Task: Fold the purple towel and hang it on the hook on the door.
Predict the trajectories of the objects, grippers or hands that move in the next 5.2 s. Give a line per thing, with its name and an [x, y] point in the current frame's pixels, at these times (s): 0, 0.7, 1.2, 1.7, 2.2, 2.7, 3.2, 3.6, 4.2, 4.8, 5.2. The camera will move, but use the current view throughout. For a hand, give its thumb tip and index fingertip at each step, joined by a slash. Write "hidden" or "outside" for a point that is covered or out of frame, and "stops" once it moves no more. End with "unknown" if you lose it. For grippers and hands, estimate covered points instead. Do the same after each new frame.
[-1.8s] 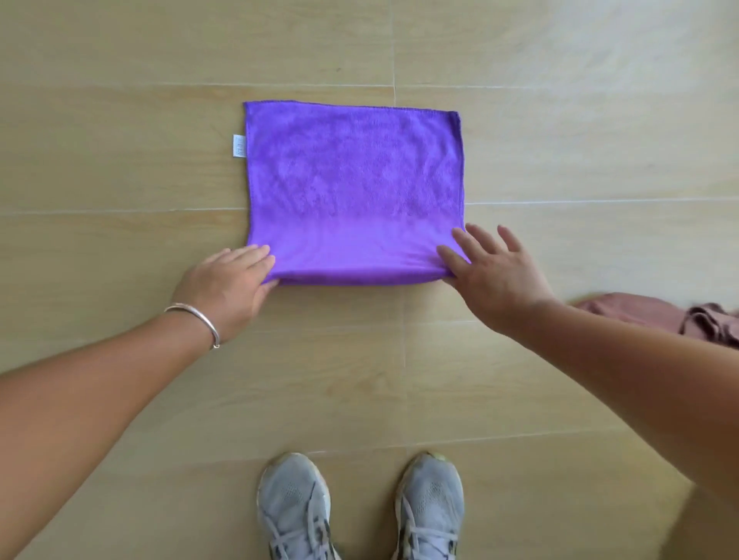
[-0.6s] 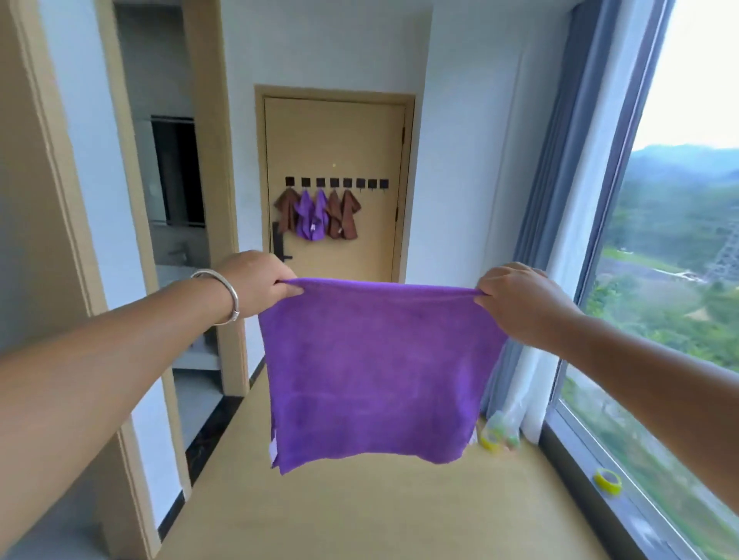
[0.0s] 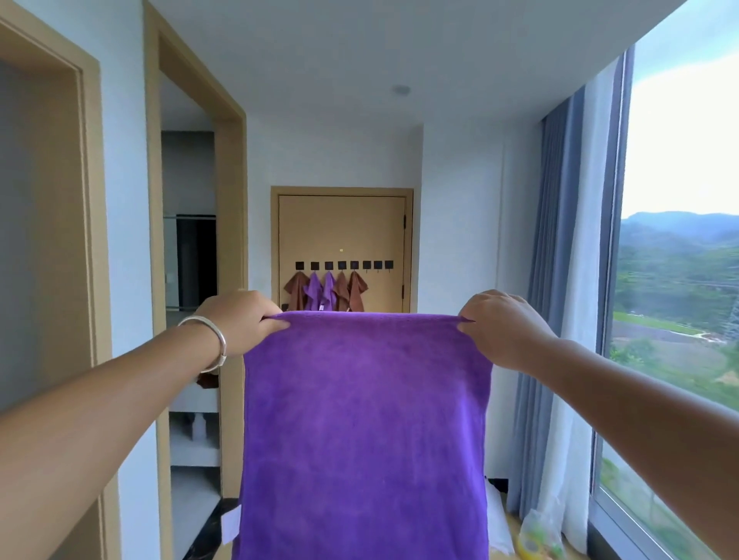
purple towel: [365, 439] [409, 346] [378, 327] [358, 311] [369, 300] [369, 297] [356, 292] [359, 288] [364, 284] [362, 289] [369, 289]
left hand: [291, 318]/[269, 341] [358, 295]/[350, 306] [344, 287]/[335, 297] [334, 281]/[326, 286] [348, 276]/[341, 282] [350, 277]/[344, 282] [342, 274]/[338, 278] [339, 275]/[345, 274] [350, 270]/[359, 266] [358, 279]/[360, 277] [365, 288]/[363, 285]
right hand: [459, 314]/[465, 330] [455, 289]/[455, 296] [420, 286]/[421, 291] [395, 280]/[398, 285] [397, 276]/[400, 280] [393, 275]/[395, 279] [381, 274]/[383, 277] [382, 272]/[376, 272] [380, 269]/[373, 267] [371, 281]/[370, 280] [372, 285]/[370, 282]

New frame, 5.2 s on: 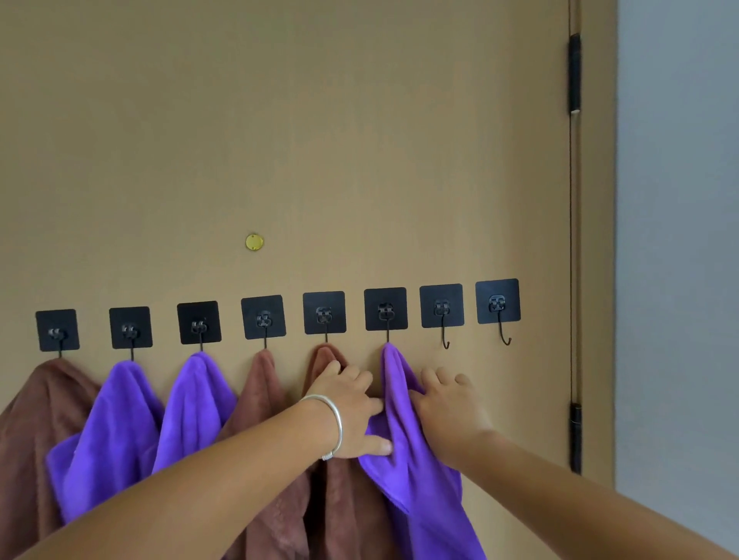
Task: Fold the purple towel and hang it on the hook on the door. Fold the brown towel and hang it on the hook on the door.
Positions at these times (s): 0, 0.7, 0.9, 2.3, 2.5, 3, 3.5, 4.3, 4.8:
left hand: [389, 445]/[375, 411] [522, 333]/[516, 275] [583, 329]/[579, 260] unknown
right hand: [421, 413]/[411, 391] [594, 353]/[584, 309] [678, 358]/[676, 301] unknown

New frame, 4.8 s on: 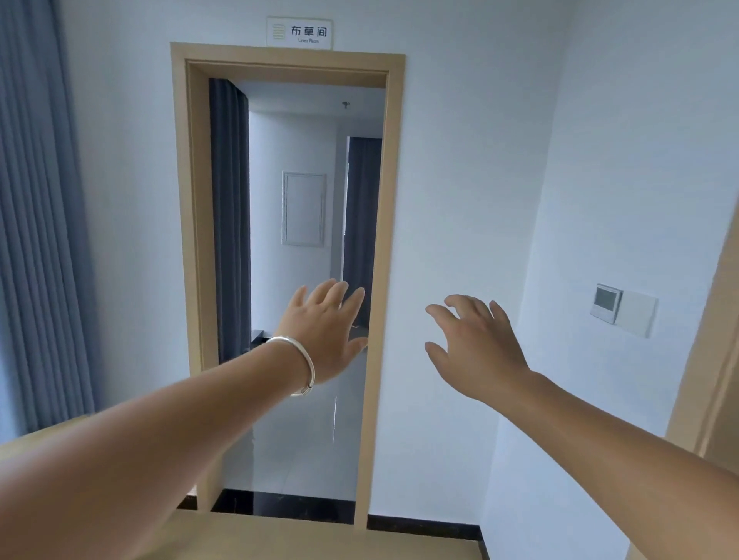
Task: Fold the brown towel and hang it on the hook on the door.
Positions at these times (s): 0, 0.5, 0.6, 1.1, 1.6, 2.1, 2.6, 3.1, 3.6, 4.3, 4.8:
left hand: [368, 332]/[363, 281] [287, 287]/[283, 257] [275, 287]/[269, 259] [193, 287]/[180, 263] [61, 325]/[29, 303] outside outside outside outside outside outside
right hand: [428, 340]/[429, 305] [328, 295]/[329, 277] [311, 292]/[312, 276] [227, 282]/[222, 267] [104, 314]/[90, 300] [10, 459]/outside outside outside outside outside outside

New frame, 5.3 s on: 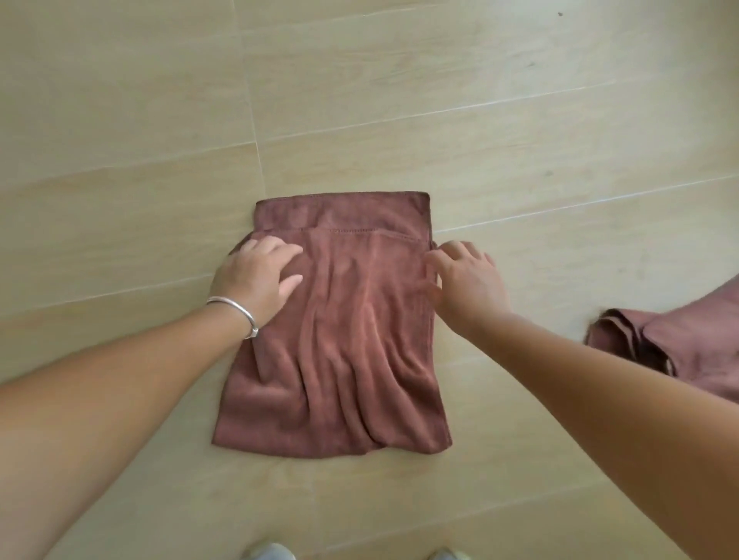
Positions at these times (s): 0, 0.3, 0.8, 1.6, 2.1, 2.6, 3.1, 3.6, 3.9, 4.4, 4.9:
brown towel: [337, 329] [334, 327] [319, 321] hidden hidden hidden outside [280, 435] [272, 437] [247, 375] [248, 444]
left hand: [297, 278]/[295, 251] [284, 215]/[273, 192] [247, 194]/[252, 191] unknown
right hand: [423, 281]/[427, 267] [407, 218]/[409, 189] [425, 190]/[419, 186] unknown

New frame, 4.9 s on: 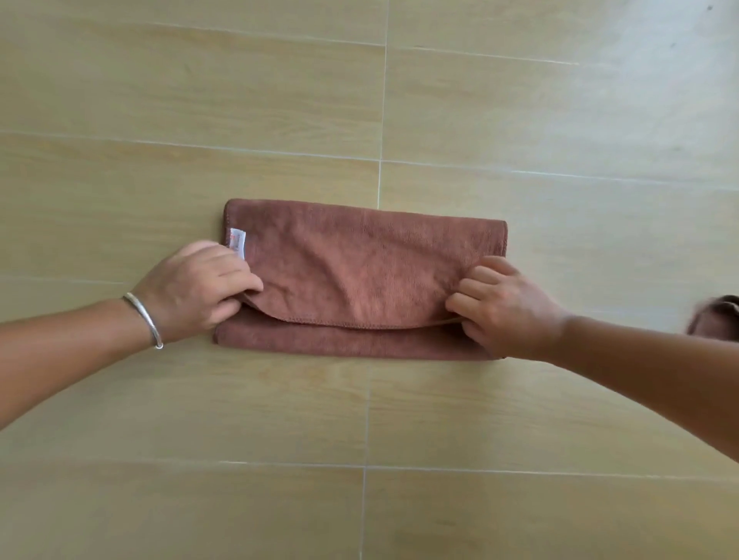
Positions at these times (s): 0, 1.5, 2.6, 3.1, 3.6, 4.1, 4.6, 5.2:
brown towel: [363, 279] [364, 238] hidden hidden hidden hidden hidden hidden
left hand: [237, 292]/[250, 287] [262, 368]/[272, 319] unknown
right hand: [469, 315]/[469, 313] [461, 372]/[450, 316] unknown

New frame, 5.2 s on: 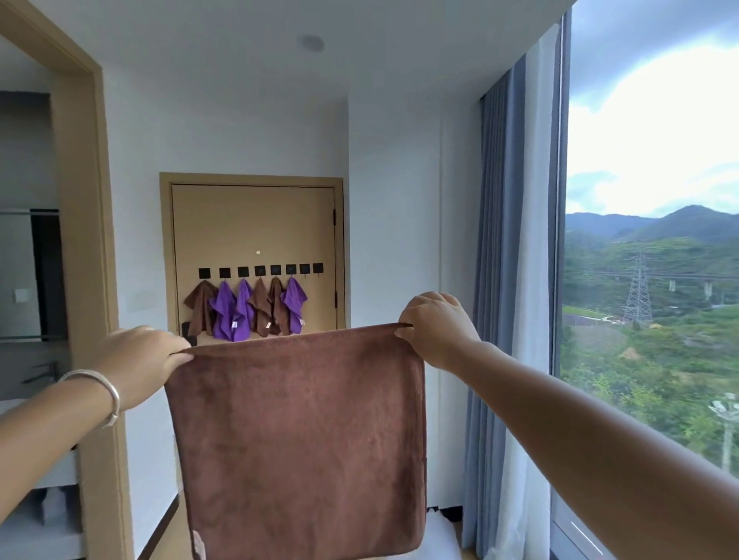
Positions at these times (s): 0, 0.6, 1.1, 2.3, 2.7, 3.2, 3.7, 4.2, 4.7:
brown towel: [303, 448] [263, 367] [293, 345] [292, 314] [293, 309] [302, 301] [304, 297] [300, 304] [309, 303]
left hand: [190, 344]/[169, 370] [208, 306]/[199, 320] [247, 299]/[239, 308] [263, 283]/[260, 289] [267, 282]/[267, 286] [275, 283]/[282, 283] [286, 273]/[296, 270] [297, 283]/[300, 283] [302, 296]/[302, 287]
right hand: [395, 321]/[396, 323] [328, 300]/[332, 303] [336, 294]/[339, 298] [322, 281]/[326, 283] [322, 281]/[325, 283] [324, 280]/[318, 278] [317, 272]/[313, 270] [315, 283]/[315, 284] [312, 290]/[310, 287]

